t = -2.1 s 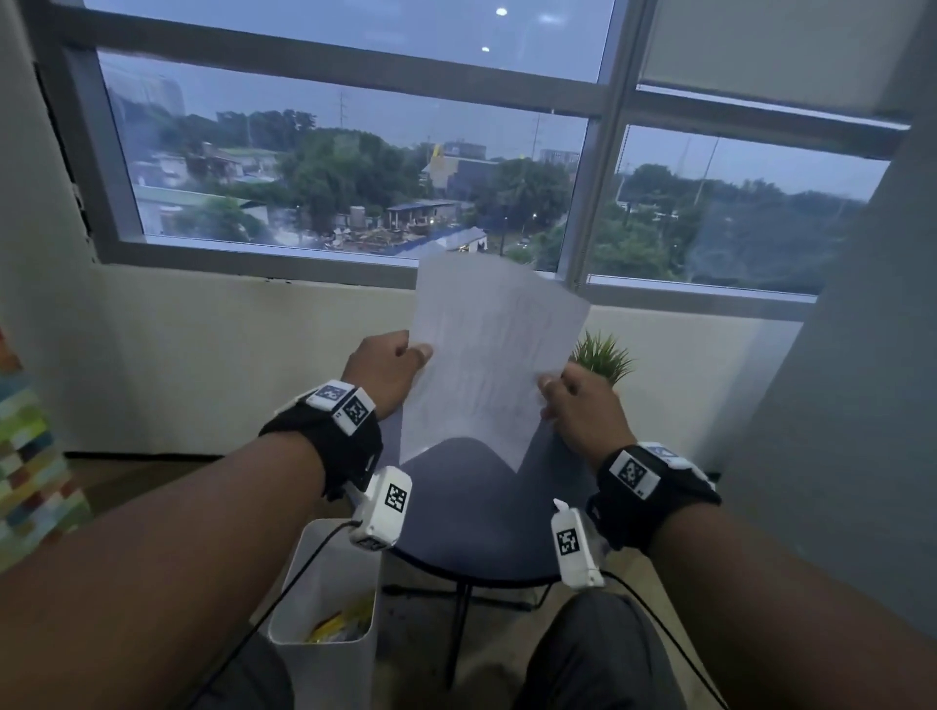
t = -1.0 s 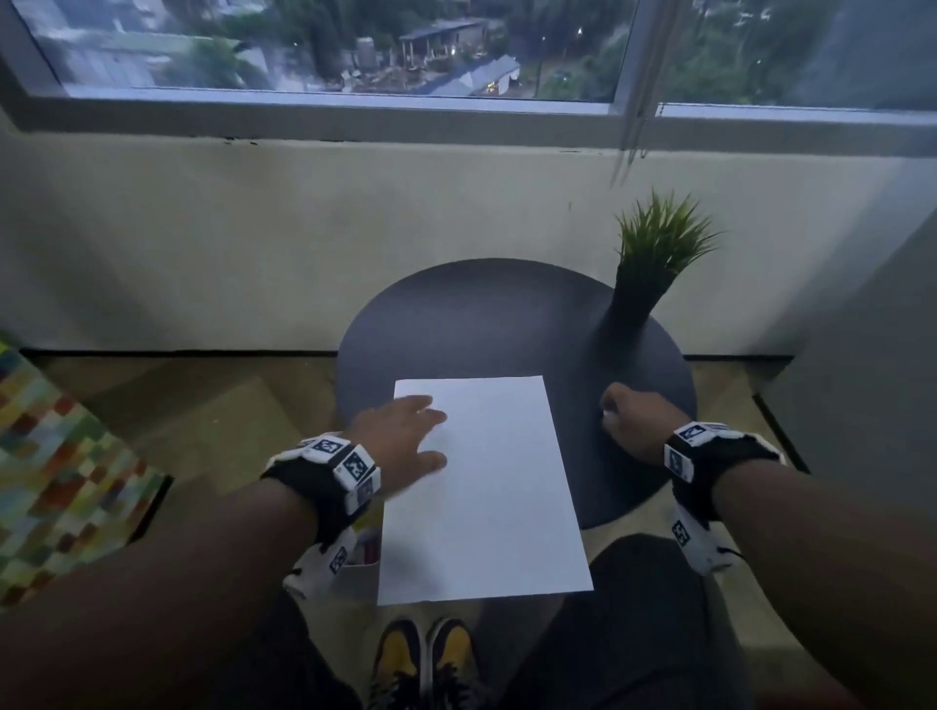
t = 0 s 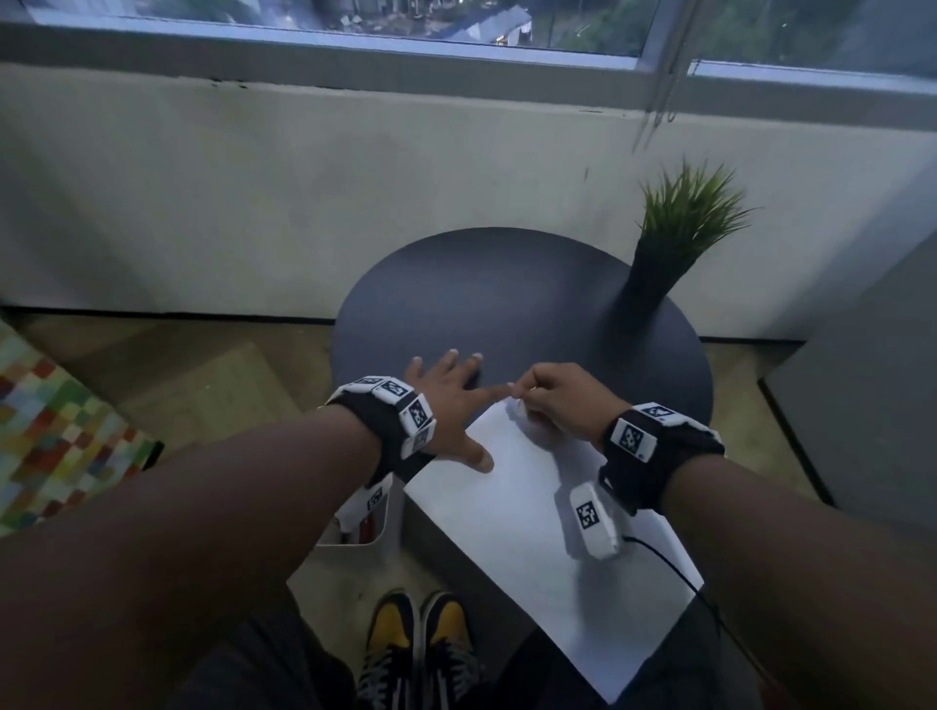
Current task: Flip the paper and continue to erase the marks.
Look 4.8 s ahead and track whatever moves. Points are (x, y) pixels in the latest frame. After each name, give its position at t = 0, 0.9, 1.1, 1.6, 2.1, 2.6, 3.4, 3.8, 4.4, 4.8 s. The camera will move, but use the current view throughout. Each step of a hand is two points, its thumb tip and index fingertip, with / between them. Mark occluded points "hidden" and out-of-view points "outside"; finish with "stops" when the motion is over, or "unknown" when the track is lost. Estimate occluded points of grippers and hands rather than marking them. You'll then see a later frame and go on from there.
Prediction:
white paper sheet: (549, 520) (559, 512) (556, 514) (553, 515) (548, 517) (543, 519) (540, 523) (540, 520) (527, 522) (519, 522)
left hand: (493, 464)/(510, 380) (489, 477)/(503, 384) (488, 477)/(502, 384) (481, 475)/(502, 385) (473, 477)/(506, 386) (485, 482)/(501, 385) (479, 480)/(502, 384) (472, 480)/(502, 384) (464, 477)/(503, 383) (477, 480)/(506, 389)
right hand: (529, 399)/(521, 404) (496, 437)/(503, 435) (521, 394)/(527, 395) (492, 450)/(493, 452) (514, 409)/(519, 407) (502, 413)/(509, 414) (511, 425)/(509, 422) (527, 403)/(527, 403) (514, 438)/(508, 434) (512, 420)/(514, 421)

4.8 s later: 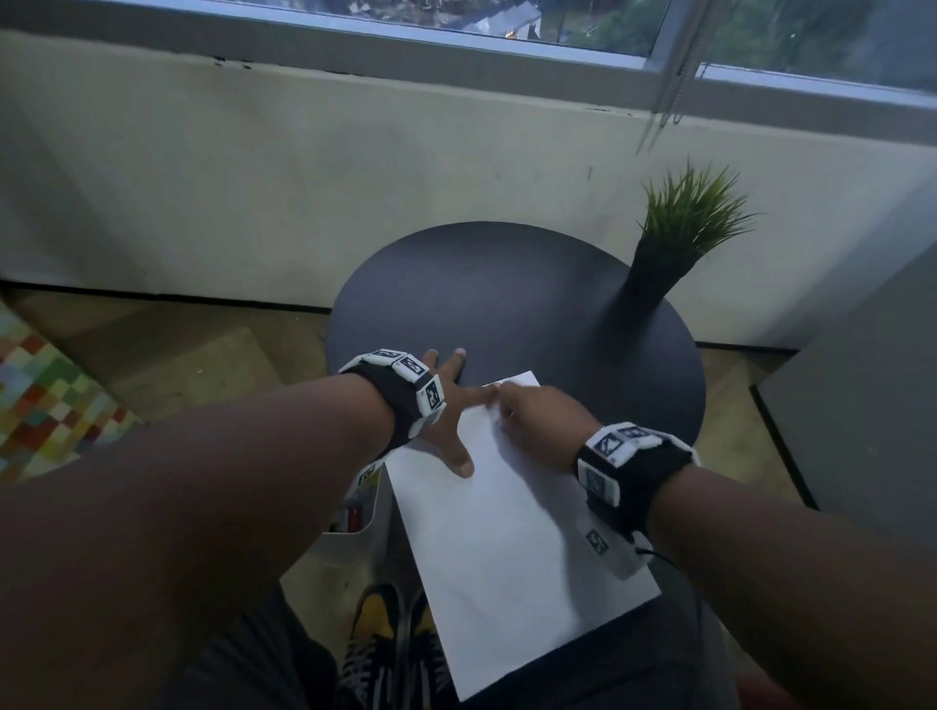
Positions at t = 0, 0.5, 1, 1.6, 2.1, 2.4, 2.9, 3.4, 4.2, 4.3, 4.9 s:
white paper sheet: (508, 515) (509, 513) (541, 466) (536, 480) (531, 493) (527, 493) (522, 486) (523, 441) (518, 422) stops
small white eraser: hidden hidden (508, 399) hidden hidden hidden hidden (529, 399) hidden hidden hidden
left hand: (468, 472)/(501, 383) (469, 473)/(499, 382) (469, 456)/(447, 369) (469, 467)/(446, 369) (461, 476)/(450, 372) (456, 474)/(449, 371) (453, 465)/(446, 364) (479, 476)/(487, 396) (481, 499)/(481, 387) (482, 498)/(481, 386) (487, 501)/(494, 393)
right hand: (505, 413)/(508, 415) (491, 426)/(487, 429) (521, 395)/(519, 399) (476, 420)/(476, 422) (493, 395)/(493, 396) (477, 414)/(477, 412) (489, 420)/(491, 421) (535, 396)/(537, 396) (517, 429)/(517, 429) (517, 426)/(518, 425) (535, 430)/(539, 429)

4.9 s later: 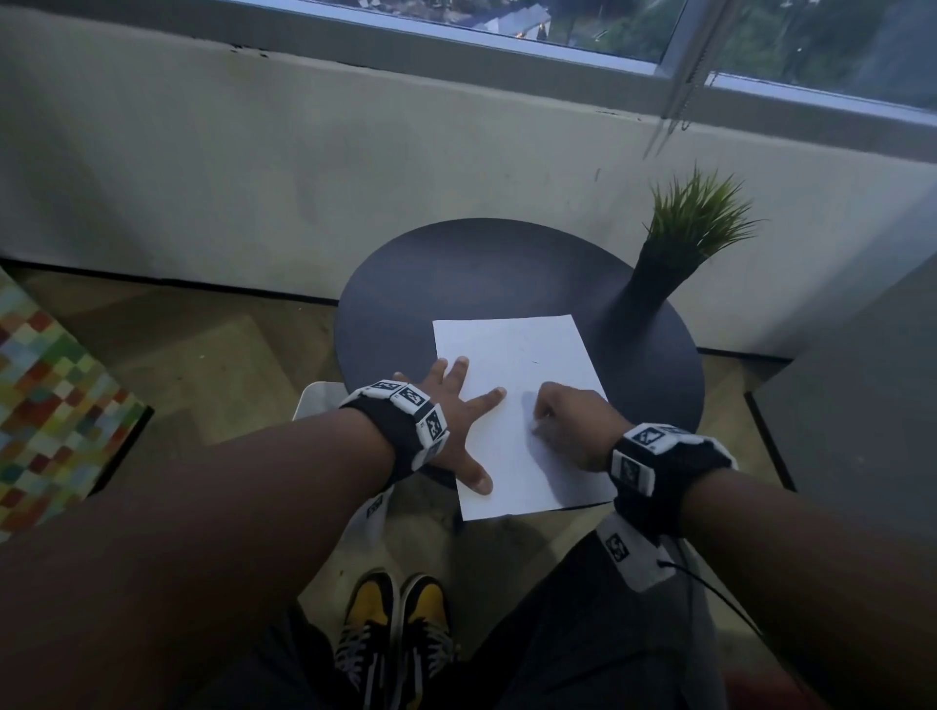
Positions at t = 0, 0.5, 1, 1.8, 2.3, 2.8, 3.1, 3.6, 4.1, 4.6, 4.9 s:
white paper sheet: (520, 410) (523, 411) (519, 419) (495, 433) (495, 428) (496, 428) (495, 428) (492, 430) (470, 453) (461, 462) (463, 463)
left hand: (489, 488)/(498, 385) (486, 490)/(500, 387) (475, 496)/(496, 392) (491, 474)/(490, 383) (496, 487)/(498, 385) (490, 488)/(499, 386) (482, 489)/(497, 386) (480, 489)/(497, 387) (510, 454)/(491, 396) (497, 490)/(513, 388) (496, 489)/(512, 386)
right hand: (538, 421)/(541, 421) (505, 464)/(498, 460) (529, 460)/(529, 462) (527, 464)/(521, 469) (513, 469)/(510, 472) (533, 423)/(534, 425) (538, 447)/(533, 451) (522, 464)/(523, 472) (549, 433)/(552, 434) (532, 468)/(530, 471) (534, 454)/(534, 456)

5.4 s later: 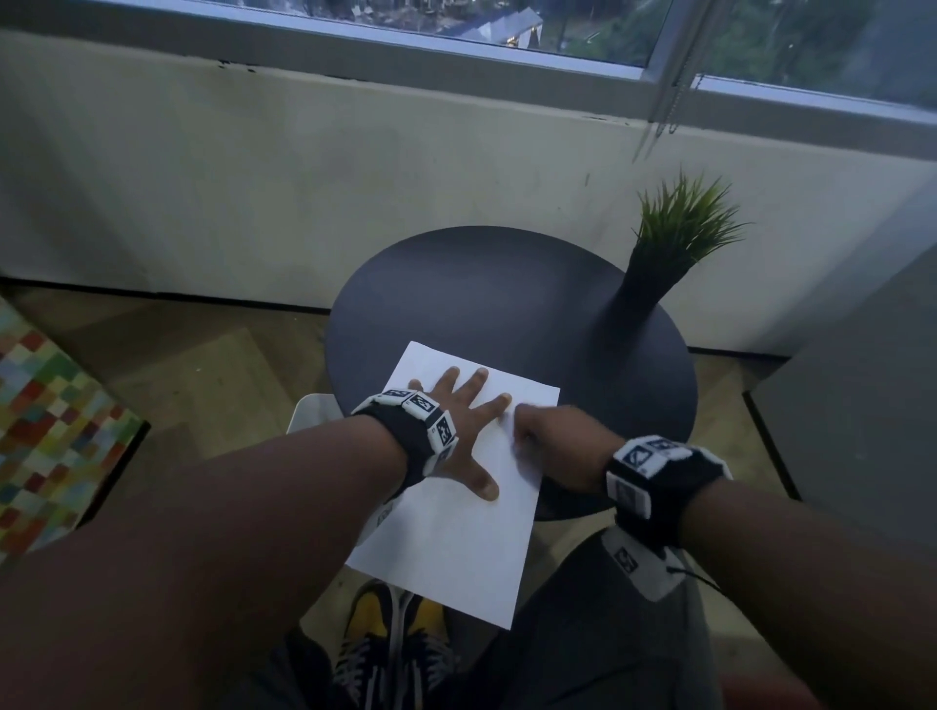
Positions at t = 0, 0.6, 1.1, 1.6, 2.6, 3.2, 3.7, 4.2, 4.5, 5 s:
white paper sheet: (460, 470) (461, 474) (464, 470) (469, 449) (467, 447) (470, 443) (482, 434) stops
left hand: (493, 494)/(505, 390) (496, 498)/(494, 388) (501, 493)/(492, 384) (510, 488)/(509, 403) (510, 500)/(510, 401) (519, 496)/(509, 397) (499, 510)/(505, 407) (502, 507)/(506, 406) (504, 511)/(521, 415) (509, 513)/(528, 414)
right hand: (523, 445)/(524, 441) (491, 420)/(494, 415) (475, 438)/(490, 433) (541, 412)/(548, 408) (524, 437)/(522, 437) (516, 466)/(518, 464) (503, 464)/(505, 461) (512, 439)/(514, 441) (518, 481)/(522, 480) (566, 437)/(568, 440)

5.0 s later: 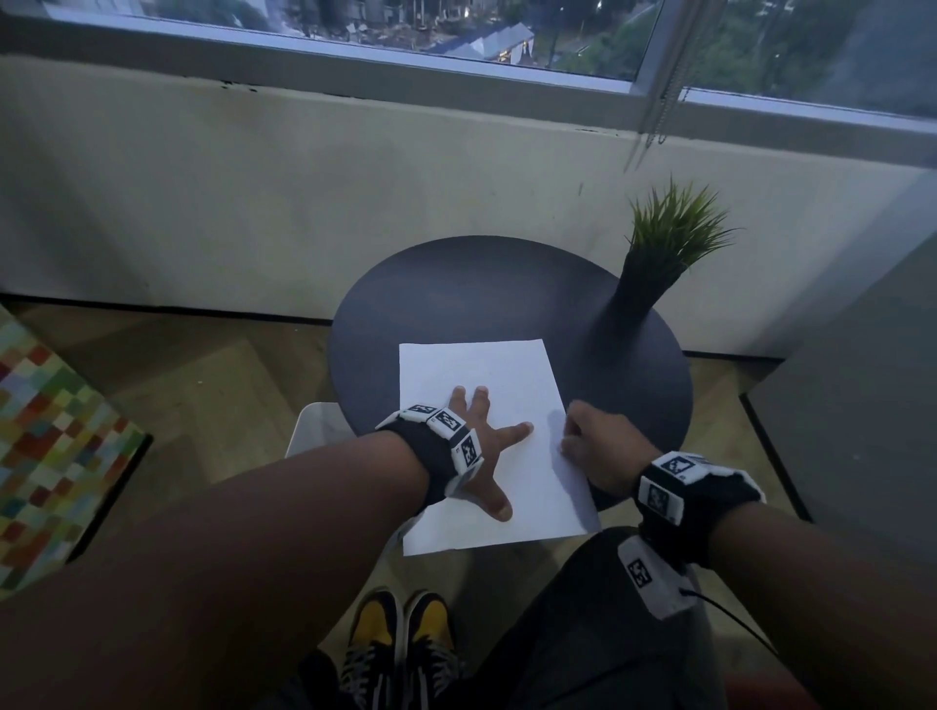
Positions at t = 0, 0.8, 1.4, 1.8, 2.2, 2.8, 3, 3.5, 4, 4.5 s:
white paper sheet: (485, 439) (486, 437) (494, 440) (497, 443) (497, 443) (505, 435) (505, 434) (503, 434) (508, 432) (511, 431)
left hand: (511, 515)/(528, 417) (499, 514)/(502, 406) (488, 495)/(469, 401) (489, 499)/(473, 405) (490, 500)/(474, 406) (478, 508)/(478, 406) (478, 509)/(482, 406) (476, 509)/(472, 402) (473, 502)/(460, 404) (470, 512)/(466, 405)
right hand: (565, 439)/(568, 442) (492, 470)/(491, 460) (508, 440)/(512, 443) (493, 462)/(498, 465) (487, 487)/(492, 484) (510, 454)/(514, 456) (504, 429)/(507, 427) (480, 461)/(480, 457) (517, 425)/(522, 427) (457, 492)/(450, 468)

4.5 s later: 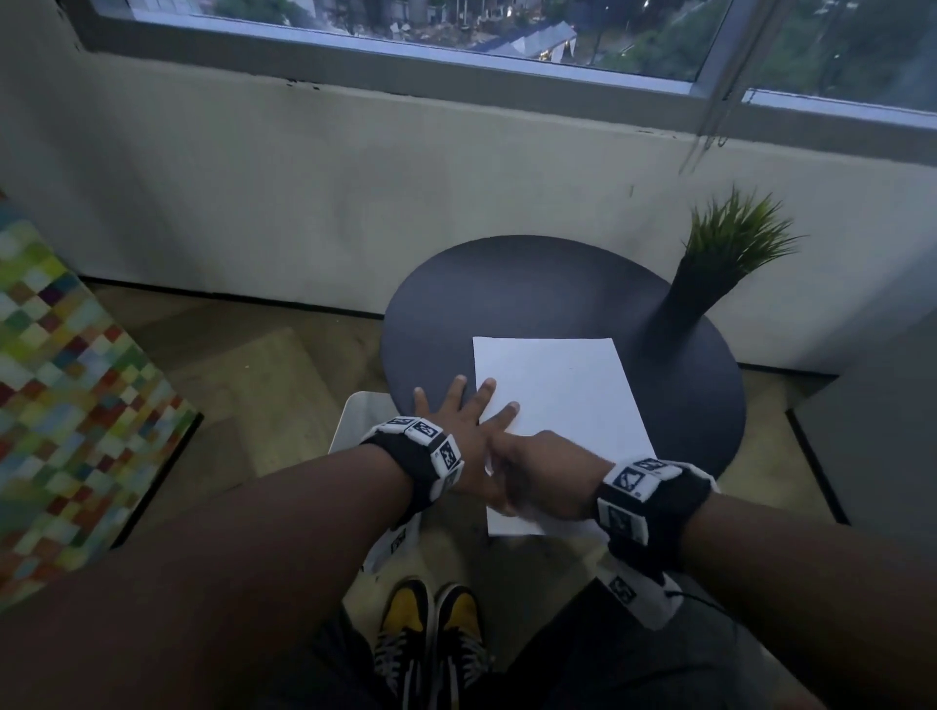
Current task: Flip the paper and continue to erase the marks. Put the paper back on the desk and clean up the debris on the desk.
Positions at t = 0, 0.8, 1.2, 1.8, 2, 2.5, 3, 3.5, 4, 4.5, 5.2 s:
white paper sheet: (561, 430) (560, 430) (540, 452) (502, 457) (516, 381) (553, 252) (536, 302) (580, 270) (539, 252) (541, 237) (549, 241)
small white eraser: hidden hidden (645, 413) (624, 396) stops
left hand: (518, 507)/(514, 403) (516, 507)/(514, 403) (506, 481)/(486, 416) (438, 408)/(439, 421) (450, 345)/(450, 364) (486, 223)/(483, 248) (472, 292)/(471, 282) (502, 359)/(512, 289) (515, 349)/(513, 311) (526, 331)/(498, 302) (517, 411)/(509, 393)
right hand: (506, 487)/(499, 464) (565, 479)/(566, 480) (656, 419)/(654, 401) (591, 448)/(600, 420) (622, 378)/(643, 344) (661, 250)/(660, 276) (627, 320)/(635, 344) (597, 317)/(590, 315) (603, 395)/(605, 386) (643, 403)/(640, 400) (533, 423)/(531, 388)

